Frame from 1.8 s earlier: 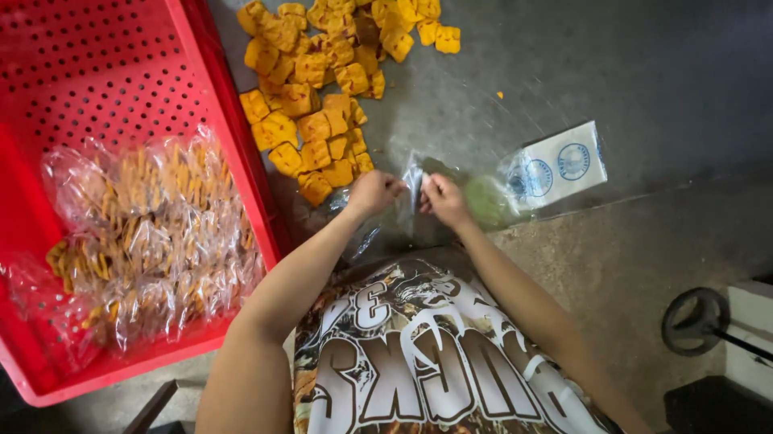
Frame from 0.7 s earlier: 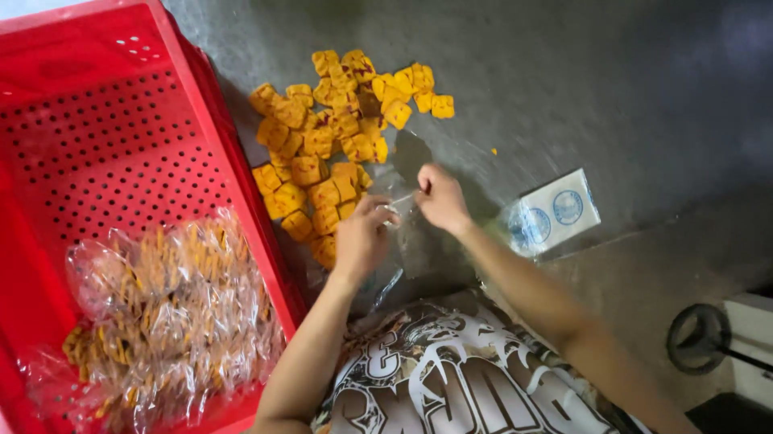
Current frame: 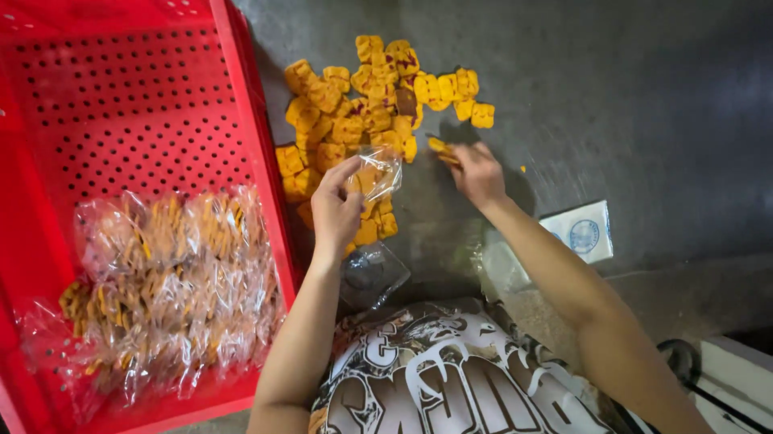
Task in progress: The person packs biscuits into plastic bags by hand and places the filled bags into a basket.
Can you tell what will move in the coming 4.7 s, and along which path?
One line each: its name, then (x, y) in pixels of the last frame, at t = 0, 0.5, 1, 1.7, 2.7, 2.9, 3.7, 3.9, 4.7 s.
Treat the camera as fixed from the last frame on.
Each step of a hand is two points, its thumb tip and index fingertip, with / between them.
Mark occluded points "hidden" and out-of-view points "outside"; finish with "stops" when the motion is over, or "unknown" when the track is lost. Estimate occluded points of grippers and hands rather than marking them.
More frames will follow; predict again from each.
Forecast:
clear plastic bag: (377, 175) (379, 175) (378, 174) (399, 203) (433, 248) (419, 241) (425, 221) (422, 220) (121, 226)
stack of orange biscuits: (443, 151) (437, 171) (472, 123) (455, 170) (442, 246) (415, 243) (408, 228) (408, 230) (122, 233)
left hand: (354, 193)/(358, 160) (357, 196)/(361, 165) (355, 193)/(359, 162) (377, 212)/(386, 182) (425, 267)/(442, 226) (411, 259)/(426, 215) (417, 240)/(422, 213) (408, 235)/(413, 208) (127, 213)/(143, 204)
right hand: (449, 161)/(449, 150) (436, 186)/(439, 159) (469, 139)/(478, 113) (450, 181)/(459, 161) (433, 237)/(456, 214) (437, 281)/(429, 251) (449, 231)/(448, 251) (454, 234)/(460, 254) (456, 224)/(463, 216)

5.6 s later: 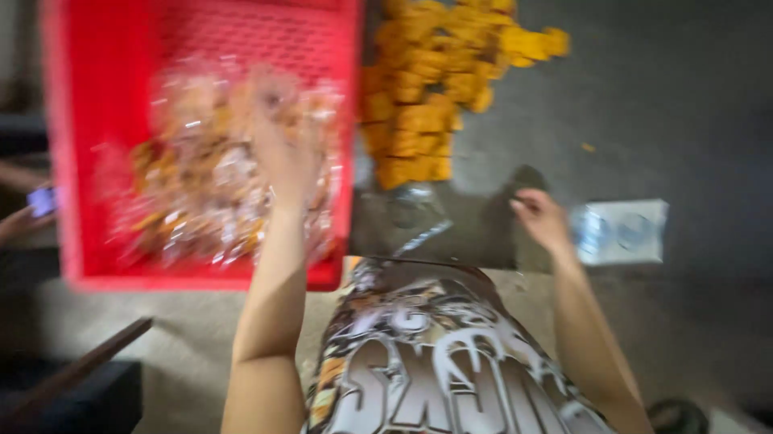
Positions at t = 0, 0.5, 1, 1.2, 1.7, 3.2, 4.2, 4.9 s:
clear plastic bag: hidden (507, 189) (510, 190) (498, 190) (515, 179) (495, 128) (482, 130) (498, 142)
stack of orange biscuits: hidden hidden hidden hidden hidden (537, 158) (570, 156) (531, 157)
left hand: (310, 121)/(291, 80) (478, 158)/(484, 134) (495, 200)/(485, 190) (497, 176)/(479, 187) (491, 183)/(505, 178) (472, 139)/(487, 112) (462, 144)/(471, 120) (472, 149)/(493, 119)
right hand: (516, 204)/(522, 196) (507, 195)/(516, 200) (531, 189)/(536, 198) (529, 190)/(536, 185) (531, 173)/(542, 173) (528, 161)/(551, 145) (562, 161)/(589, 152) (519, 160)/(533, 148)

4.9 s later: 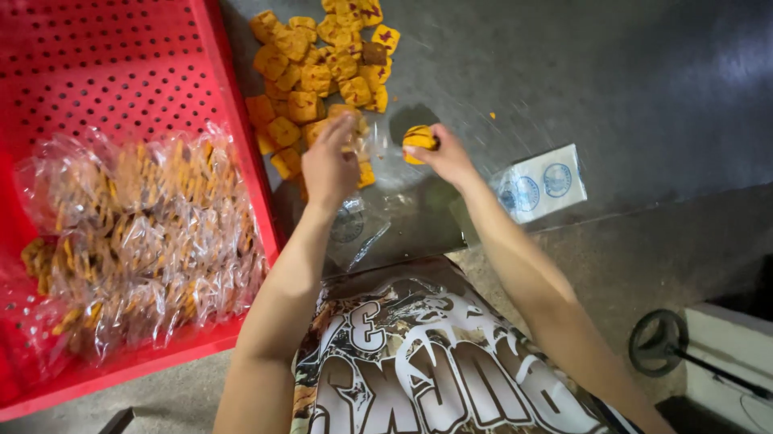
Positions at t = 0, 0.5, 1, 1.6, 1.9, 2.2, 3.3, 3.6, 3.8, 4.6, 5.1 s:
clear plastic bag: (367, 140) (380, 159) (397, 165) (404, 159) (407, 158) (399, 176) hidden hidden hidden hidden hidden
stack of orange biscuits: (419, 143) (389, 163) (396, 168) (402, 174) (399, 180) (401, 186) hidden hidden hidden hidden hidden
clear plastic bag: hidden hidden hidden hidden hidden hidden (401, 169) (401, 169) (428, 148) (406, 142) (404, 154)
left hand: (345, 152)/(353, 119) (382, 180)/(372, 131) (388, 191)/(395, 143) (391, 166)/(379, 132) (402, 191)/(395, 164) (398, 202)/(380, 138) (16, 171)/outside (290, 137)/(288, 108) (402, 146)/(408, 124) (392, 158)/(386, 164) (366, 132)/(375, 142)
right hand: (407, 149)/(419, 134) (386, 170)/(400, 139) (390, 167)/(412, 135) (422, 162)/(441, 170) (431, 156)/(450, 166) (411, 170)/(436, 173) (381, 265)/(376, 259) (340, 369)/(313, 347) (381, 346)/(361, 316) (355, 226)/(374, 139) (442, 158)/(432, 159)

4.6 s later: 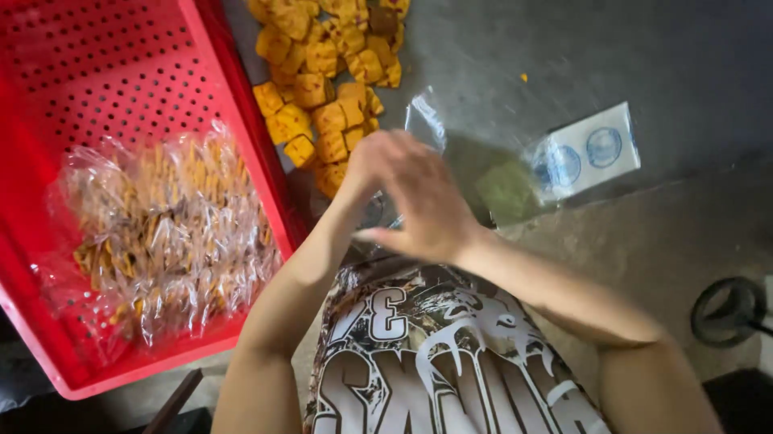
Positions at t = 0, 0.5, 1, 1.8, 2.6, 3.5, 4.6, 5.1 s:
clear plastic bag: (424, 123) (421, 138) (440, 140) (400, 136) (285, 77) (333, 90) (284, 65) (305, 67)
stack of orange biscuits: hidden hidden hidden hidden hidden (501, 131) (375, 83) (424, 71)
left hand: (406, 146)/(401, 153) (375, 122)/(387, 130) (403, 143)/(397, 147) (406, 158)/(393, 154) (252, 111)/(239, 72) (300, 107)/(298, 78) (261, 108)/(238, 70) (273, 106)/(256, 66)
right hand: (357, 236)/(365, 147) (459, 144)/(448, 145) (482, 133)/(488, 127) (416, 146)/(417, 148) (333, 185)/(321, 168) (488, 135)/(505, 129) (368, 87)/(380, 77) (430, 69)/(441, 55)

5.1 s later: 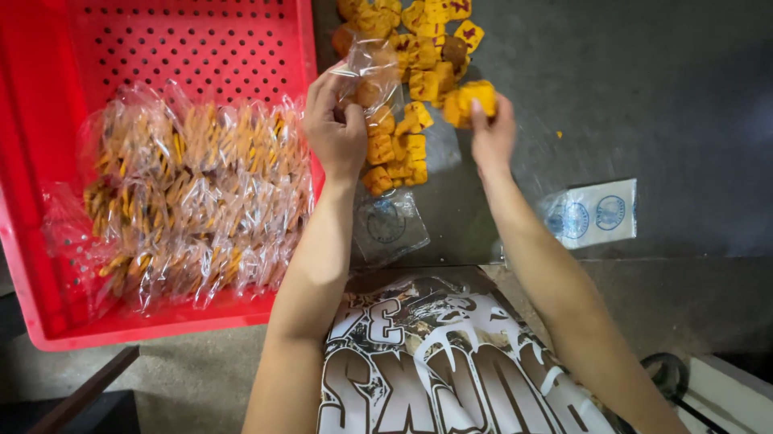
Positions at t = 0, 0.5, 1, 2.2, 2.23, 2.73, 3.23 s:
clear plastic bag: (371, 75) (411, 128) (455, 150) (457, 149) (456, 150) (435, 191) hidden
stack of orange biscuits: (470, 104) (477, 162) (464, 167) (432, 142) (433, 143) (442, 209) hidden
left hand: (343, 105)/(343, 65) (404, 145)/(415, 111) (444, 184)/(462, 138) (440, 156)/(439, 131) (441, 157)/(440, 132) (434, 211)/(436, 161) (66, 91)/(68, 88)
right hand: (477, 103)/(488, 93) (475, 172)/(497, 149) (454, 176)/(472, 147) (481, 168)/(481, 185) (481, 168)/(483, 186) (448, 191)/(470, 200) (459, 196)/(461, 189)

